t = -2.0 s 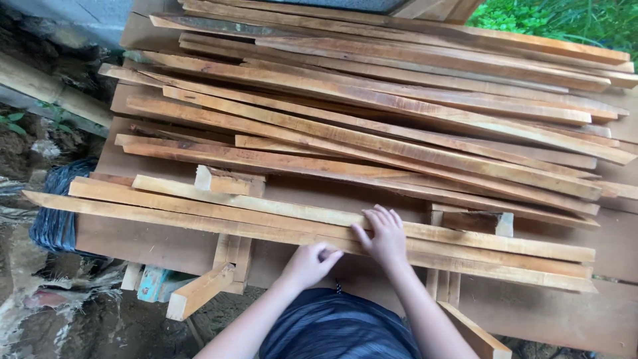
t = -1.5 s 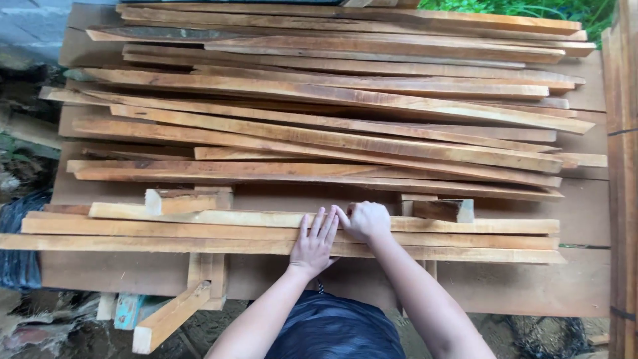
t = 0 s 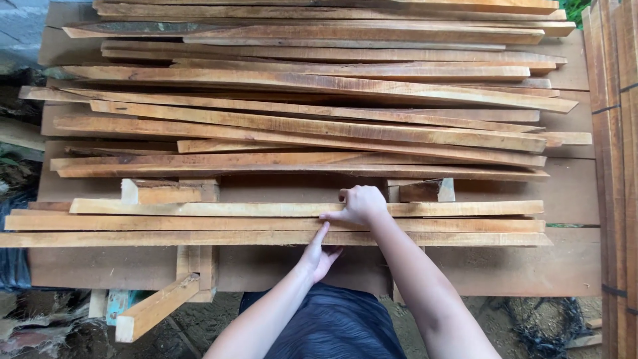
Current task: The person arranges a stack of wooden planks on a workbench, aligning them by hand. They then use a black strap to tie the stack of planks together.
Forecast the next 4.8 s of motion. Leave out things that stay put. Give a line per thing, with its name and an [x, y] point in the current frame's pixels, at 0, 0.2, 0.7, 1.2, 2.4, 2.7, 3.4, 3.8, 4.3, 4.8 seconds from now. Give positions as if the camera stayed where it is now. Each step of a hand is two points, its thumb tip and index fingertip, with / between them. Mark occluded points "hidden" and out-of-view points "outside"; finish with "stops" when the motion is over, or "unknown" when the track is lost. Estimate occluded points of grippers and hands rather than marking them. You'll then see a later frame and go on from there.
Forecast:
stack of long wooden planks: [284, 223] [286, 226] [292, 223] [297, 221] [284, 215] [272, 201] stops
left hand: [329, 216]/[327, 225] [346, 242]/[344, 257] [326, 246]/[337, 199] [329, 246]/[337, 198] [272, 245]/[270, 200] [267, 235]/[257, 206] [167, 268]/[151, 232] [157, 264]/[134, 235] [79, 270]/[79, 259] [33, 259]/[33, 253]
right hand: [323, 218]/[344, 204] [347, 189]/[347, 196] [388, 212]/[373, 217] [389, 208]/[379, 220] [324, 243]/[321, 196] [258, 258]/[269, 219] [206, 234]/[226, 204] [194, 238]/[209, 208] [64, 267]/[84, 237] [52, 249]/[68, 245]

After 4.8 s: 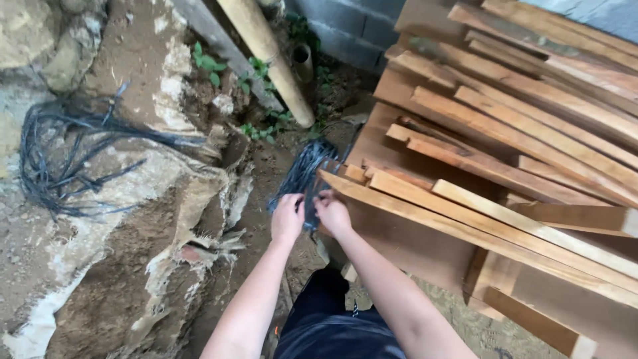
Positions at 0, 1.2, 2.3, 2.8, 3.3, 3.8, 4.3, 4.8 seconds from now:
black plastic strap: [311, 204] [411, 160] [452, 200] [474, 212] [464, 240] [493, 256] [512, 225] [497, 226]
left hand: [302, 205]/[304, 198] [317, 231]/[313, 220] [430, 224]/[442, 218] [463, 232]/[459, 234] [459, 245]/[453, 247] [482, 262]/[487, 268] [515, 241]/[513, 239] [508, 225]/[510, 238]
right hand: [314, 201]/[317, 201] [447, 187]/[442, 185] [440, 194]/[435, 194] [452, 188]/[458, 196] [454, 185]/[453, 181] [493, 216]/[485, 205] [518, 204]/[514, 205] [493, 223]/[493, 219]

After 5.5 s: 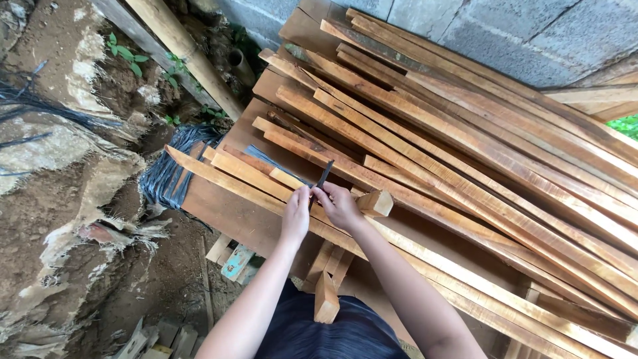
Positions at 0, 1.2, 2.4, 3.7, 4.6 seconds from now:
black plastic strap: [311, 194] [315, 201] [322, 204] [312, 200] [319, 187]
left hand: [306, 187]/[315, 193] [323, 194]/[322, 189] [315, 212]/[323, 217] [308, 200]/[304, 185] [322, 182]/[318, 194]
right hand: [315, 188]/[312, 198] [326, 196]/[321, 184] [332, 184]/[328, 192] [324, 182]/[324, 187] [326, 179]/[326, 184]

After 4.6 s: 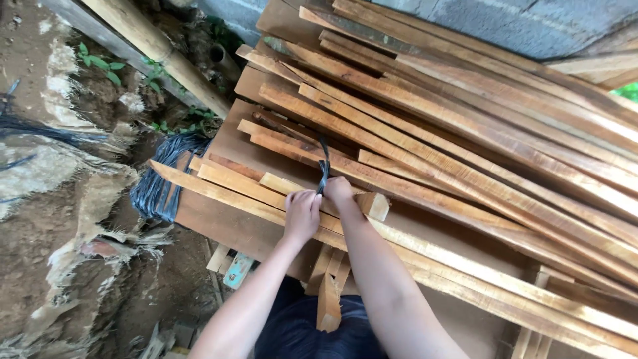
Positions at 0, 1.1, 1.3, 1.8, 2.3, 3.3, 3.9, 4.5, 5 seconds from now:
black plastic strap: [320, 194] [314, 211] [312, 214] [313, 201] [315, 200] [320, 208] stops
left hand: [322, 195]/[320, 207] [321, 216]/[311, 195] [307, 216]/[304, 199] [319, 192]/[312, 200] [317, 194]/[311, 199] [324, 214]/[321, 228] [328, 214]/[324, 228] [327, 210]/[323, 225] [318, 186]/[324, 195]

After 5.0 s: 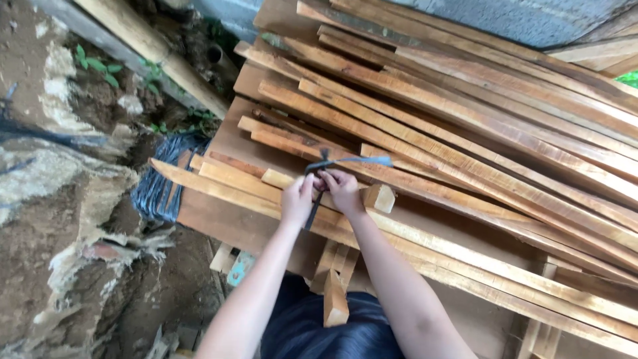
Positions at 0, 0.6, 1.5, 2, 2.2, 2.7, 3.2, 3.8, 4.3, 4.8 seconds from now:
black plastic strap: [317, 197] [320, 196] [319, 194] [321, 197] [320, 196] [319, 195] [319, 198] [319, 197] [319, 197] [322, 183]
left hand: [311, 177]/[317, 186] [318, 182]/[324, 176] [318, 188]/[318, 187] [319, 192]/[320, 193] [318, 191]/[318, 190] [315, 186]/[314, 188] [320, 168]/[313, 165] [326, 163]/[318, 164] [323, 177]/[315, 174] [329, 186]/[325, 185]
right hand: [322, 174]/[318, 175] [322, 180]/[319, 189] [323, 179]/[319, 182] [326, 188]/[320, 186] [325, 194]/[323, 190] [325, 192]/[327, 192] [324, 214]/[335, 218] [322, 216]/[334, 220] [326, 173]/[322, 176] [332, 164]/[326, 168]

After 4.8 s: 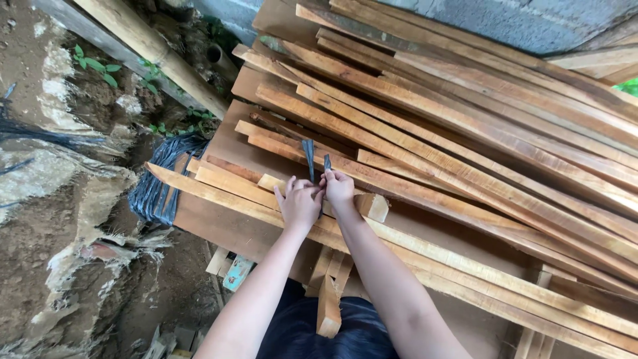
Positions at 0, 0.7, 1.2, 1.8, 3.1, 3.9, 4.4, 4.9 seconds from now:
black plastic strap: [319, 189] [315, 204] [315, 204] [315, 204] [315, 204] [325, 199] [323, 189] [322, 185]
left hand: [325, 193]/[321, 193] [298, 226]/[257, 225] [302, 215]/[299, 220] [295, 208]/[299, 226] [291, 212]/[291, 224] [311, 199]/[315, 191] [322, 192]/[318, 193] [322, 191]/[319, 193]
right hand: [329, 170]/[323, 175] [297, 205]/[319, 211] [287, 205]/[312, 208] [285, 210]/[309, 209] [293, 205]/[316, 210] [326, 177]/[324, 178] [324, 177]/[323, 180] [329, 165]/[328, 170]

